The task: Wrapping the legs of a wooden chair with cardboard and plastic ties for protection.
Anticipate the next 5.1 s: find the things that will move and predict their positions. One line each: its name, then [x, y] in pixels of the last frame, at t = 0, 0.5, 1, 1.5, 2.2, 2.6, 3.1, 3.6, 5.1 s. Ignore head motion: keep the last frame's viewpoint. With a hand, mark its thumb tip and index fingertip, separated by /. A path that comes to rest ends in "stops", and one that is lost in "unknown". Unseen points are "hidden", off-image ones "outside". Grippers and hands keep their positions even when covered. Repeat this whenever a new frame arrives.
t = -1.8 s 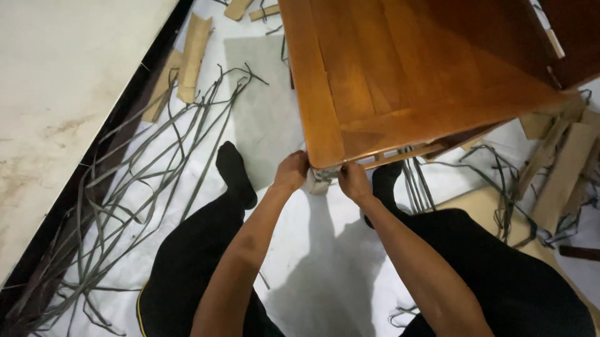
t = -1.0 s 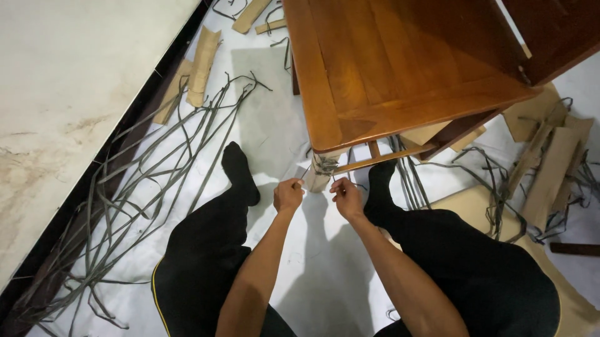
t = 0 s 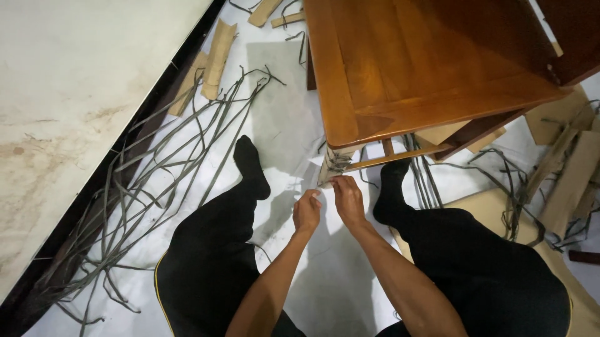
left hand: [313, 197]/[320, 195] [324, 196]/[328, 200] [316, 183]/[322, 177] [322, 185]/[320, 180] [329, 180]/[327, 185] [326, 181]/[323, 182] [311, 169]/[309, 170] [309, 169]/[308, 170] [321, 178]/[322, 177]
right hand: [335, 183]/[331, 183] [329, 187]/[324, 185] [328, 188]/[325, 186] [328, 183]/[325, 183] [329, 185]/[330, 184] [332, 181]/[333, 182] [342, 180]/[340, 184] [332, 180]/[339, 173] [331, 182]/[328, 185]

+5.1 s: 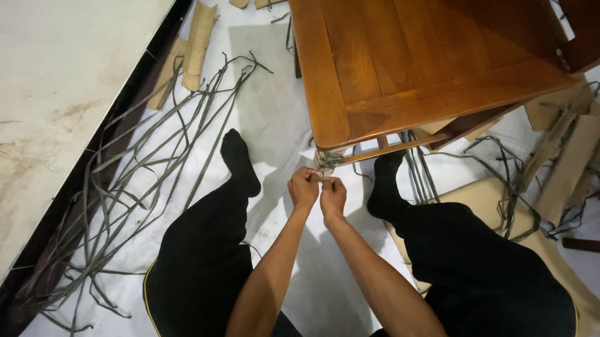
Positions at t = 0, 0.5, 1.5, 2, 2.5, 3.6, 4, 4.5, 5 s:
left hand: [316, 176]/[317, 174] [319, 178]/[318, 175] [319, 178]/[317, 180] [318, 181]/[320, 178] [314, 177]/[314, 177] [330, 200]/[314, 176] [304, 247]/[289, 227] [292, 265]/[278, 251] [293, 266]/[281, 251]
right hand: [326, 180]/[324, 184] [319, 182]/[317, 185] [327, 177]/[323, 181] [325, 176]/[321, 183] [334, 177]/[330, 180] [395, 259]/[387, 241] [516, 257]/[518, 250] [457, 269]/[472, 274] [449, 262]/[447, 263]

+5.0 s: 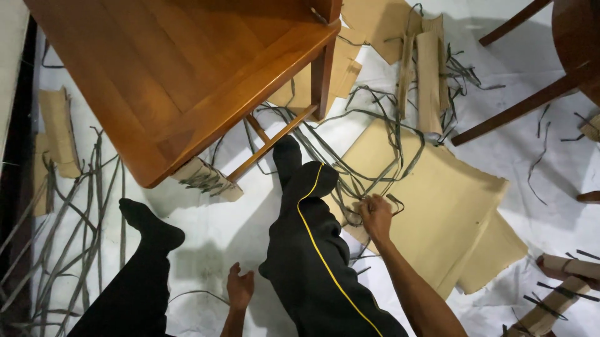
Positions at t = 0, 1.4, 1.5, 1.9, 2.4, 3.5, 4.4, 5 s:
short dark plastic tie: [362, 208] [291, 154] [277, 172] [272, 208] [246, 186] [227, 198] [227, 196] [233, 195]
left hand: [251, 273]/[237, 265] [214, 217]/[211, 211] [207, 203]/[207, 197] [224, 181]/[227, 178] [220, 195]/[223, 194] [236, 215]/[239, 212] [230, 203]/[228, 195] [232, 199]/[237, 202]
right hand: [362, 204]/[364, 205] [300, 154]/[299, 152] [289, 162]/[294, 162] [272, 184]/[274, 182] [266, 186]/[262, 183] [234, 198]/[228, 199] [228, 199]/[230, 203] [236, 197]/[233, 198]

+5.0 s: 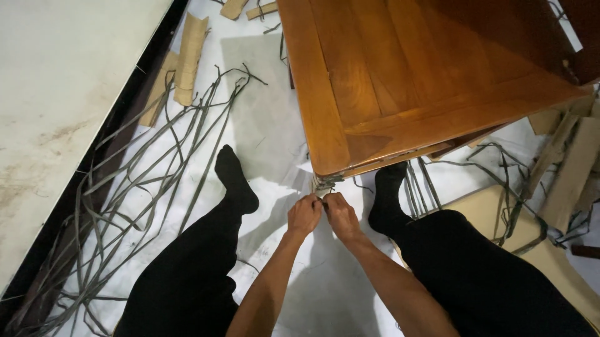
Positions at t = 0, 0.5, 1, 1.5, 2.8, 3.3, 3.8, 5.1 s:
left hand: [317, 201]/[317, 205] [310, 197]/[314, 198] [298, 186]/[296, 188] [299, 189]/[298, 191] [314, 198]/[315, 197] [316, 195]/[317, 197] [317, 197]/[315, 193] [317, 201]/[318, 199]
right hand: [327, 203]/[325, 204] [325, 199]/[326, 201] [339, 198]/[339, 202] [323, 200]/[330, 196] [327, 201]/[323, 203] [320, 202]/[316, 203] [317, 205]/[313, 203] [323, 198]/[318, 204]

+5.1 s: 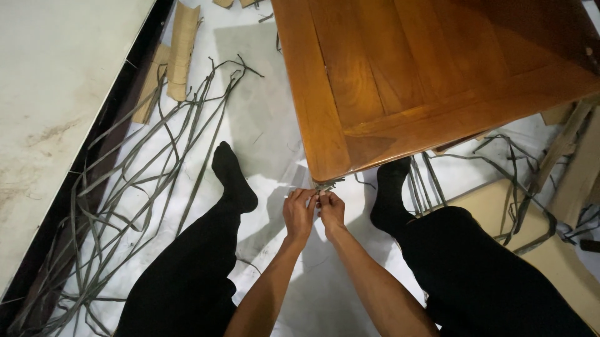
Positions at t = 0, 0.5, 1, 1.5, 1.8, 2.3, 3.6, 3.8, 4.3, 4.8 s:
left hand: [316, 197]/[317, 194] [309, 194]/[309, 193] [309, 203]/[304, 196] [317, 286]/[309, 262] outside outside [320, 319]/[327, 307] [339, 301]/[348, 293] [290, 311]/[300, 305] [270, 224]/[274, 221]
right hand: [322, 192]/[318, 199] [326, 193]/[322, 196] [328, 198]/[327, 198] outside/[348, 330] outside outside outside outside outside outside

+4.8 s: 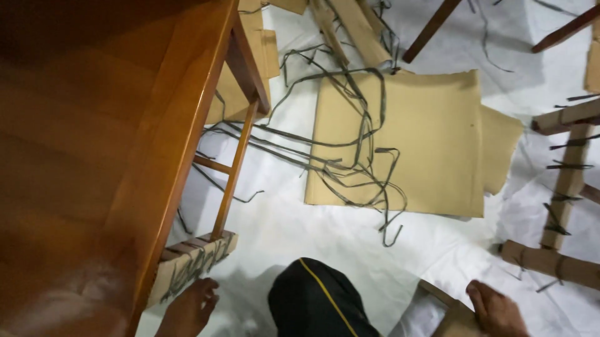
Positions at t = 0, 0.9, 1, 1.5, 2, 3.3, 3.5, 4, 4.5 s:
short dark plastic tie: hidden hidden [289, 154] [236, 211] [216, 229] [216, 246] [216, 248] [221, 246] [222, 238]
small low wooden stool: [452, 316] [439, 279] stops
left hand: [214, 301]/[216, 292] [174, 235]/[174, 229] [181, 228]/[179, 217] [210, 215]/[213, 215] [200, 246]/[200, 250] [231, 262]/[236, 265] [233, 259]/[234, 262] [214, 252]/[218, 243] [221, 243]/[222, 246]
right hand: [472, 288]/[470, 292] [307, 135]/[310, 131] [286, 150]/[289, 145] [237, 202]/[234, 201] [241, 231]/[236, 226] [226, 245]/[221, 247] [224, 247]/[219, 250] [227, 249]/[225, 250] [228, 244]/[224, 245]

